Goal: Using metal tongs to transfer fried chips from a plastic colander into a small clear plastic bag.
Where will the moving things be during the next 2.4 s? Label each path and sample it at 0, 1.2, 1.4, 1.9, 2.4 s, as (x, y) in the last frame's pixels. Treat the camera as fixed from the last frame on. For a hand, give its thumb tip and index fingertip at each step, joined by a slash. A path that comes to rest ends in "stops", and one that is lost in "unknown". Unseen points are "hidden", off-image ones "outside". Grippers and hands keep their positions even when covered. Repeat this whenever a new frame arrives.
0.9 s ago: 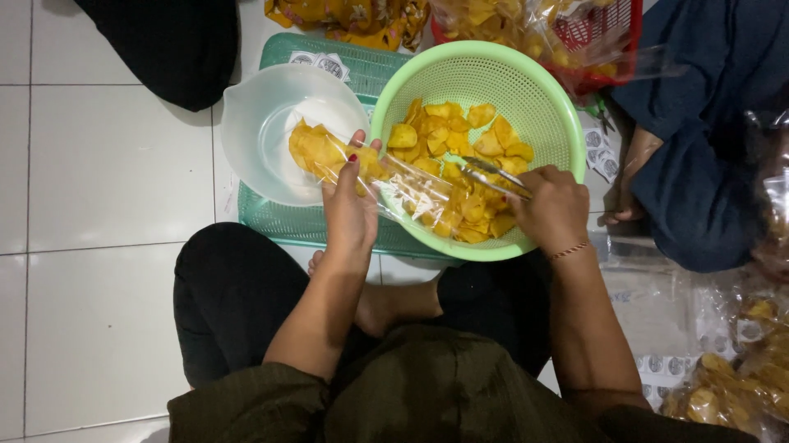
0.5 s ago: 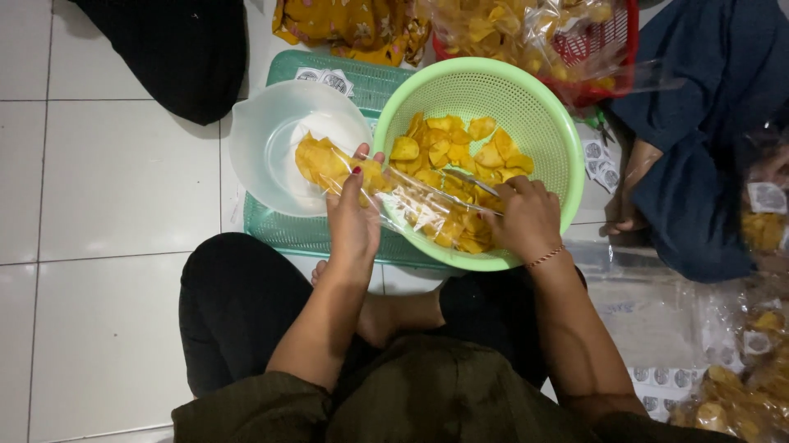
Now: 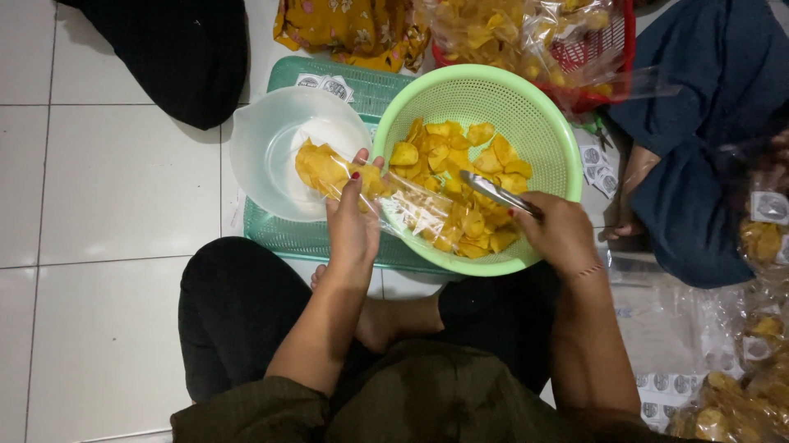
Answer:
metal tongs: (499, 194) (461, 237) (461, 239) (452, 230) (456, 234)
small clear plastic bag of chips: (372, 192) (396, 204) (398, 205) (399, 203) (392, 200)
small bunch of fried chips: hidden (401, 207) (400, 207) (399, 203) (380, 193)
left hand: (356, 178)/(346, 156) (376, 188)/(379, 164) (377, 188)/(384, 164) (381, 190)/(381, 163) (377, 189)/(374, 166)
right hand: (518, 215)/(519, 203) (492, 255)/(476, 239) (491, 254)/(476, 241) (481, 251)/(468, 240) (488, 259)/(476, 241)

